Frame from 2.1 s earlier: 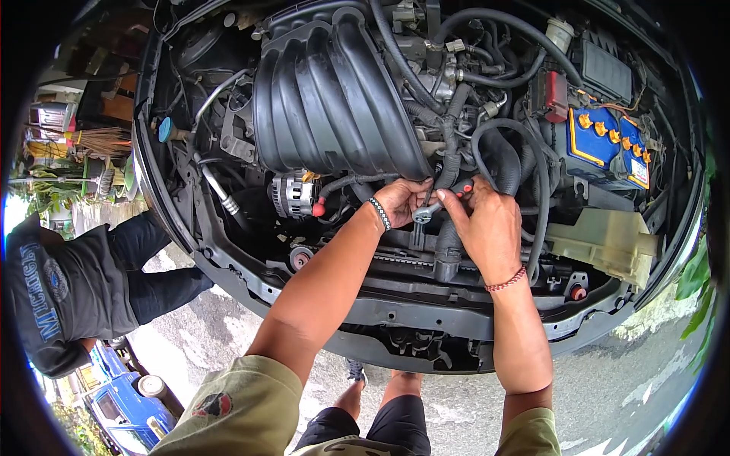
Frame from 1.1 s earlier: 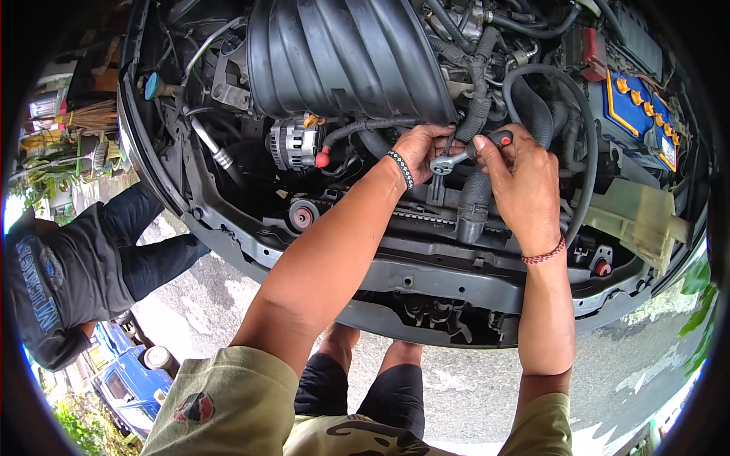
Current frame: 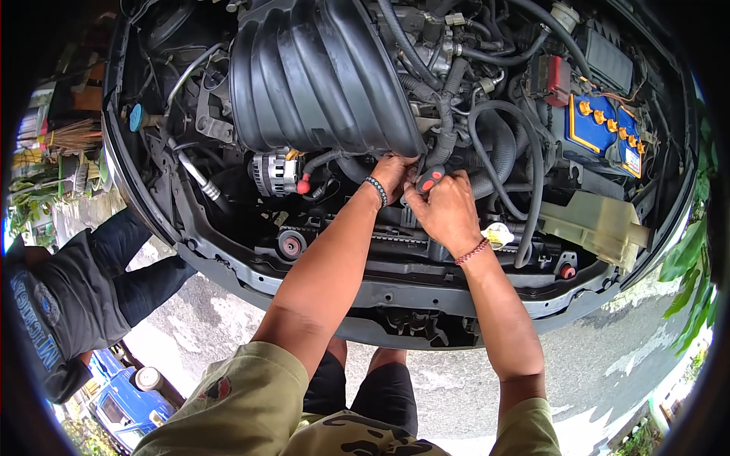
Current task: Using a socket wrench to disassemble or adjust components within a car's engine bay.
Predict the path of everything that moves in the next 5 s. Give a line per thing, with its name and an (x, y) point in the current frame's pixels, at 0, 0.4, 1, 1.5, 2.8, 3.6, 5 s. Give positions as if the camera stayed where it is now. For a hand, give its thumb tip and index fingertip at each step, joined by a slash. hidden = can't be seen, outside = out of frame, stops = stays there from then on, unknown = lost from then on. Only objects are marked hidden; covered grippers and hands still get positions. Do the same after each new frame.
ratchet wrench with red and black handle and extension: (422, 186) (434, 187) (444, 196) (449, 262) (470, 277) stops
larger chrome socket: hidden hidden hidden (426, 173) (490, 179) (493, 181) (495, 183)
left hand: (417, 151)/(420, 153) (421, 147)/(415, 163) (410, 158)/(407, 156) (417, 161)/(412, 155) (428, 150)/(403, 147) (425, 151)/(413, 146) (395, 185)/(397, 184)
right hand: (412, 189)/(427, 197) (415, 195)/(431, 200) (425, 185)/(421, 195) (432, 258)/(428, 247) (456, 263)/(456, 248) stops

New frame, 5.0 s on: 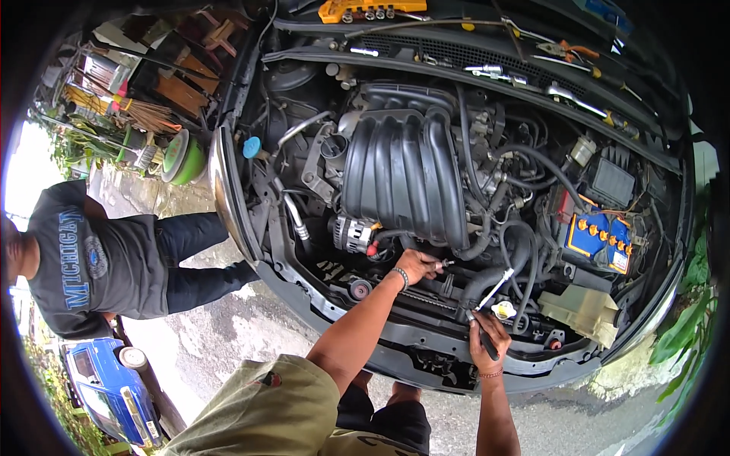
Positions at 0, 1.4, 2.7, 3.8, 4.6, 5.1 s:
ratchet wrench with red and black handle and extension: (481, 332) (477, 331) (251, 325) (187, 339) (181, 422) (176, 415)
yellow socket holder: (372, 8) (372, 8) (372, 8) (292, 68) outside outside
larger chrome socket: (509, 274) (510, 274) (277, 267) (200, 302) outside outside
left hand: (440, 264)/(441, 264) (327, 46)/(318, 44) (259, 288)/(263, 295) (204, 306)/(202, 310) outside/(225, 443) outside
right hand: (476, 321)/(477, 312) (474, 321)/(478, 311) (380, 128)/(390, 110) (308, 52)/(355, 49) outside outside

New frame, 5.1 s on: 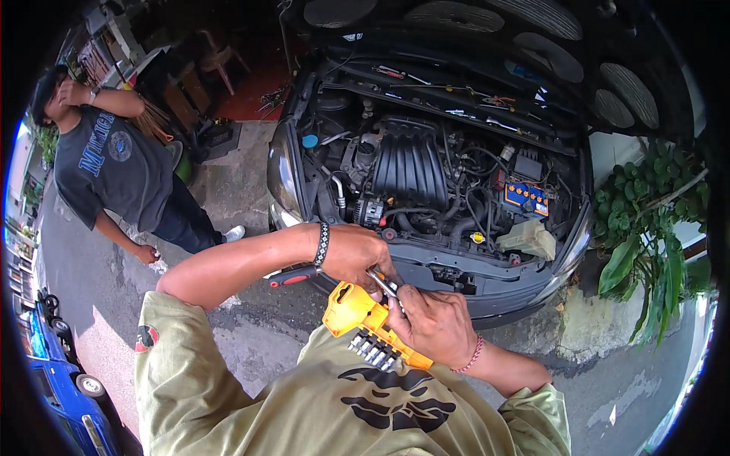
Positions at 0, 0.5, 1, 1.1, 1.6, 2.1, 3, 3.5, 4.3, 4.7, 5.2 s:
ratchet wrench with red and black handle and extension: (319, 270) (324, 296) (315, 295) (315, 298) (324, 253) (343, 258) (360, 259) (366, 260) (384, 252) (396, 252) (408, 252)
yellow socket holder: (374, 326) (379, 333) (376, 324) (377, 322) (393, 311) (401, 307) (433, 294) (428, 297) (411, 297) stops
larger chrome socket: (401, 301) (404, 325) (417, 353) (421, 348) (411, 277) (421, 284) (468, 282) (465, 285) (433, 265) (415, 268) hidden
left hand: (373, 292)/(394, 280) (373, 316)/(375, 311) (374, 313)/(375, 308) (370, 311)/(369, 308) (366, 219)/(363, 233) (335, 190)/(375, 193) (352, 238)/(376, 223) (360, 239)/(379, 226) (403, 262)/(396, 268) stops
right hand: (393, 303)/(405, 300) (391, 315)/(400, 314) (402, 337)/(411, 333) (400, 338)/(414, 330) (399, 277)/(406, 275) (408, 286)/(423, 273) (451, 281)/(459, 276) (449, 284)/(456, 279) (421, 261)/(427, 265) (412, 265)/(435, 279) (419, 292)/(420, 272)

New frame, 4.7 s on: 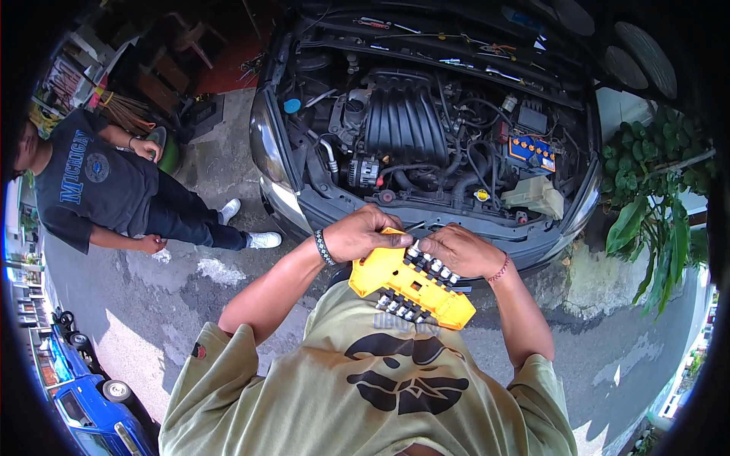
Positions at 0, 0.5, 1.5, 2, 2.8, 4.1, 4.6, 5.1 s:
yellow socket holder: (413, 285) (415, 287) (402, 270) (406, 274) (400, 277) (385, 299) (407, 309) (417, 316)
smaller chrome socket: hidden hidden hidden hidden hidden hidden (433, 277) (445, 286)
left hand: (409, 243)/(396, 252) (406, 244)/(394, 250) (381, 228)/(376, 237) (384, 226)/(386, 237) (387, 227)/(381, 235) (405, 246)/(410, 256) (427, 264)/(414, 277) (439, 275)/(429, 288)
right hand: (412, 247)/(438, 257) (421, 280)/(422, 250) (450, 251)/(441, 252) (442, 255)/(435, 247) (447, 249)/(437, 253) (427, 295)/(414, 277) (456, 302)/(433, 297) (463, 308)/(450, 303)

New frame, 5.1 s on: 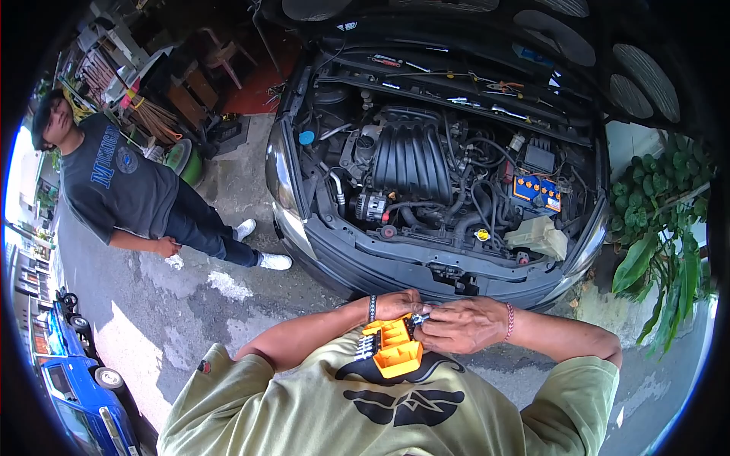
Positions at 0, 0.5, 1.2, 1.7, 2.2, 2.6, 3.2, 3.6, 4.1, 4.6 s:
ratchet wrench with red and black handle and extension: hidden (406, 263) (321, 168) (307, 192) (312, 193) (354, 248) (387, 310) (383, 333) (324, 368) (301, 388)
yellow socket holder: (394, 344) (397, 308) (438, 136) (436, 64) (425, 66) stops
smaller chrome socket: (420, 318) (447, 283) hidden hidden (400, 126) (403, 229) (421, 298) (412, 284) (369, 338) (340, 360)
left hand: (423, 309)/(415, 321) (405, 257)/(388, 271) (326, 155)/(325, 177) (292, 178)/(300, 172) (314, 176)/(317, 158) (365, 245)/(366, 239) (392, 311)/(399, 303) (389, 300)/(395, 293) (340, 344)/(349, 338) (304, 349)/(326, 353)
right hand: (436, 341)/(422, 335) (449, 276)/(435, 292) (451, 141)/(439, 146) (438, 58)/(432, 66) (402, 129)/(397, 124) (400, 230)/(396, 223) (423, 292)/(418, 298) (430, 289)/(426, 278) (373, 339)/(368, 333) (338, 356)/(346, 363)

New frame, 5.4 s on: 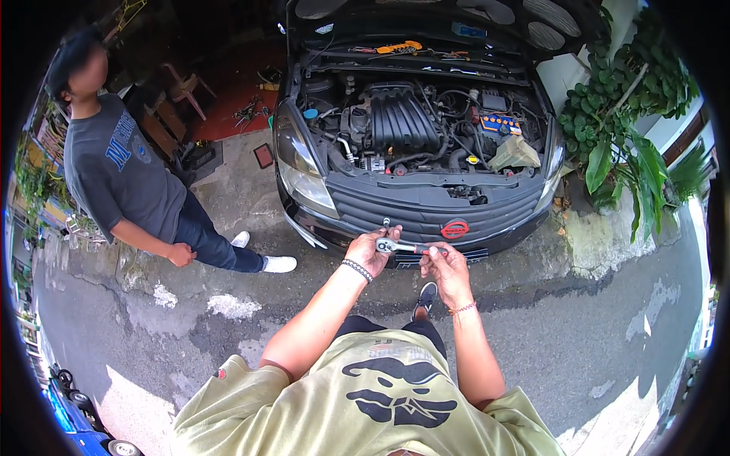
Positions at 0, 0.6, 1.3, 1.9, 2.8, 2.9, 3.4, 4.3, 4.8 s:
ratchet wrench with red and black handle and extension: (408, 247) (427, 263) (412, 337) (440, 219) (433, 162) (433, 163) (424, 171) (429, 171) (430, 175)
smaller chrome socket: (387, 222) (416, 209) (395, 314) (425, 181) hidden hidden hidden hidden hidden
left hand: (382, 229)/(386, 228) (419, 244)/(416, 226) (401, 316)/(402, 316) (426, 183)/(428, 183) (419, 157)/(426, 159) (419, 159)/(425, 161) (412, 164)/(420, 164) (408, 161)/(422, 164) (405, 165)/(420, 167)
right hand: (431, 249)/(424, 249) (428, 258)/(417, 253) (400, 334)/(397, 336) (428, 208)/(426, 211) (430, 153)/(433, 162) (430, 152)/(433, 162) (425, 162)/(425, 163) stops

